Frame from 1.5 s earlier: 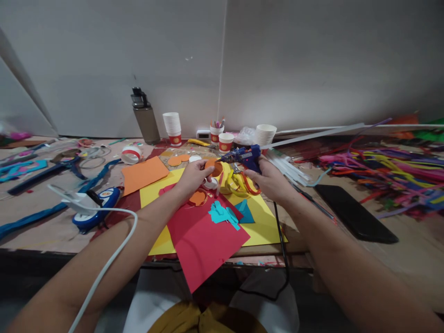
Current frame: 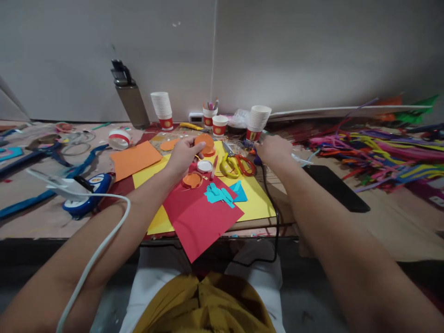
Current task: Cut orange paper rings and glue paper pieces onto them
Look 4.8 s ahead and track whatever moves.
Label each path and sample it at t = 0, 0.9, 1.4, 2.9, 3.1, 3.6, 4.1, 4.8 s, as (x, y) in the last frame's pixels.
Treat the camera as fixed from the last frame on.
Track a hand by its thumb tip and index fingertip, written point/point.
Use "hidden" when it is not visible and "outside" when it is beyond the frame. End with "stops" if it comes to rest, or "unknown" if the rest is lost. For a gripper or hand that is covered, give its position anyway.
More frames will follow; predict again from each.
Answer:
blue hot glue gun: (253, 145) (265, 146) stops
flat orange paper circle: (204, 143) (205, 144) (219, 155) (222, 162) (222, 161) (221, 161) (224, 155) (225, 151)
small teal paper strip: hidden hidden (241, 145) (230, 150) (231, 149) (231, 150) (232, 142) (229, 136)
left hand: (206, 143)/(206, 143) (209, 145)/(208, 145) (223, 154)/(222, 155) (226, 157)/(224, 161) (227, 158)/(223, 162) (226, 157)/(222, 162) (226, 157)/(222, 157) (192, 170)/(181, 171)
right hand: (253, 145)/(259, 145) (232, 197)/(226, 191) (234, 148)/(240, 146) (226, 155)/(226, 151) (225, 157)/(226, 160) (224, 155)/(228, 159) (224, 154)/(219, 149) (226, 152)/(229, 152)

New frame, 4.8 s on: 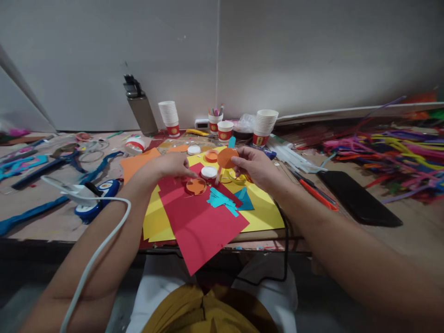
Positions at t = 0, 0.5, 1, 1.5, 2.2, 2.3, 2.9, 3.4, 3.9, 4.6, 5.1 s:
flat orange paper circle: (228, 158) (215, 170) (220, 165) (224, 161) (224, 163) (224, 162) (226, 162) (226, 160) (226, 165) (224, 166) (211, 155)
orange paper ring with tabs: (196, 186) (200, 178) (216, 163) (221, 161) (222, 162) (223, 161) (226, 161) (227, 161) (227, 163) (225, 166) (213, 156)
small teal paper strip: (232, 142) (217, 152) (222, 150) (226, 148) (225, 148) (226, 148) (226, 148) (226, 145) (227, 150) (222, 151) (204, 141)
left hand: (196, 177)/(184, 178) (193, 174)/(192, 174) (216, 155)/(217, 158) (221, 158)/(221, 155) (221, 154)/(223, 154) (223, 154)/(224, 155) (231, 162)/(229, 159) (231, 161)/(231, 155) (231, 166)/(230, 162) (229, 163)/(227, 163) (212, 154)/(211, 155)
right hand: (229, 158)/(232, 159) (218, 169)/(226, 166) (226, 163)/(229, 164) (230, 160)/(235, 161) (231, 161)/(236, 162) (232, 160)/(235, 161) (234, 160)/(237, 163) (231, 159)/(231, 164) (227, 167)/(229, 166) (227, 163)/(227, 166) (245, 183)/(239, 182)

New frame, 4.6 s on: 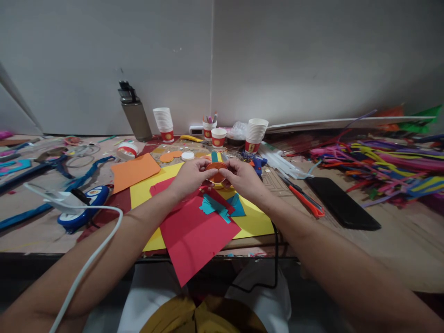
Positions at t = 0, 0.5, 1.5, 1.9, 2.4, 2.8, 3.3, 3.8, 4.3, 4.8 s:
blue hot glue gun: (257, 162) (257, 162) (257, 162) (257, 162) (251, 158) (259, 146) (233, 145) (220, 154) (219, 156) (220, 157)
flat orange paper circle: (216, 172) (204, 161) (205, 162) (205, 163) (206, 162) (197, 156) stops
orange paper ring with tabs: (216, 172) (205, 162) (205, 162) (206, 164) (206, 163) (197, 157) stops
small teal paper strip: (214, 157) (198, 148) (197, 148) (199, 149) (200, 149) (188, 145) stops
left hand: (221, 169)/(220, 169) (205, 160)/(204, 160) (206, 159)/(204, 160) (208, 161)/(205, 161) (210, 160)/(205, 161) (198, 155)/(194, 156) (193, 155)/(191, 155) (195, 155)/(192, 156) stops
right hand: (219, 169)/(219, 172) (237, 189)/(231, 188) (236, 191)/(235, 189) (248, 160)/(253, 167) (248, 167)/(256, 167) (256, 158)/(258, 156) (234, 164)/(232, 151) (227, 170)/(222, 156) (226, 172)/(220, 158) (225, 172)/(220, 160)

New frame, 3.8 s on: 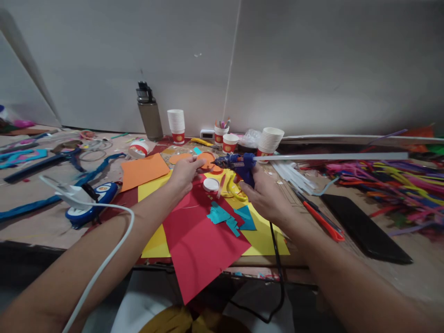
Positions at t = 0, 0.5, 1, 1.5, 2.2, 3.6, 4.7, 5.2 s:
blue hot glue gun: (243, 166) (240, 167) (239, 168) (246, 166) hidden (273, 176) stops
flat orange paper circle: (206, 160) (206, 160) (206, 161) (209, 158) (204, 156) (211, 160) (216, 163) (209, 162)
orange paper ring with tabs: (207, 161) (207, 161) (207, 162) (210, 159) (204, 157) (211, 160) (217, 163) (209, 162)
small teal paper strip: (197, 151) (198, 150) (199, 150) (202, 147) (195, 145) (202, 148) (208, 151) (200, 153)
left hand: (207, 160)/(204, 161) (207, 161)/(204, 161) (208, 161)/(206, 162) (210, 158)/(207, 159) (206, 155)/(203, 155) (214, 158)/(212, 158) (224, 167)/(217, 163) (215, 166)/(210, 163)

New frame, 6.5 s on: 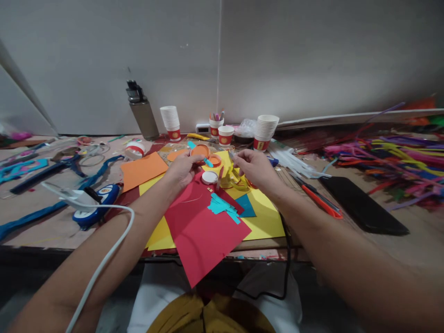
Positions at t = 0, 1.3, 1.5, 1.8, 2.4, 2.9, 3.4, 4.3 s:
blue hot glue gun: (272, 161) (272, 161) (272, 161) (272, 161) (272, 161) (265, 160) (272, 153) (286, 139)
flat orange paper circle: (200, 153) (198, 153) (198, 152) (198, 153) (216, 164) (199, 157) (205, 159) (203, 154)
orange paper ring with tabs: (201, 153) (199, 153) (199, 152) (198, 153) (216, 164) (200, 157) (206, 159) (203, 155)
small teal paper strip: (191, 144) (190, 144) (190, 143) (189, 144) (215, 148) (192, 144) (201, 146) (195, 143)
small teal paper strip: (209, 164) (207, 165) (206, 165) (206, 164) (217, 179) (205, 168) (211, 171) (210, 163)
left hand: (206, 157)/(200, 154) (204, 156)/(198, 154) (204, 155)/(199, 152) (204, 155)/(199, 152) (222, 167)/(220, 163) (207, 157)/(204, 154) (212, 159)/(208, 156) (199, 147)/(208, 149)
right hand: (233, 159)/(234, 164) (227, 168)/(226, 171) (229, 166)/(228, 169) (229, 168)/(228, 171) (226, 163)/(226, 156) (263, 156)/(273, 158) unknown

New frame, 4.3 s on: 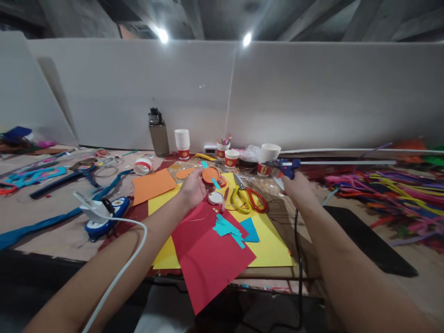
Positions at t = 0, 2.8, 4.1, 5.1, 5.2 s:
blue hot glue gun: (287, 167) hidden (253, 177) stops
small teal paper strip: (205, 165) (208, 166) (215, 165) (213, 161) (213, 161)
left hand: (207, 169)/(215, 171) (209, 172)/(220, 172) (218, 169)/(223, 176) (218, 170)/(219, 170) (219, 170)/(219, 171)

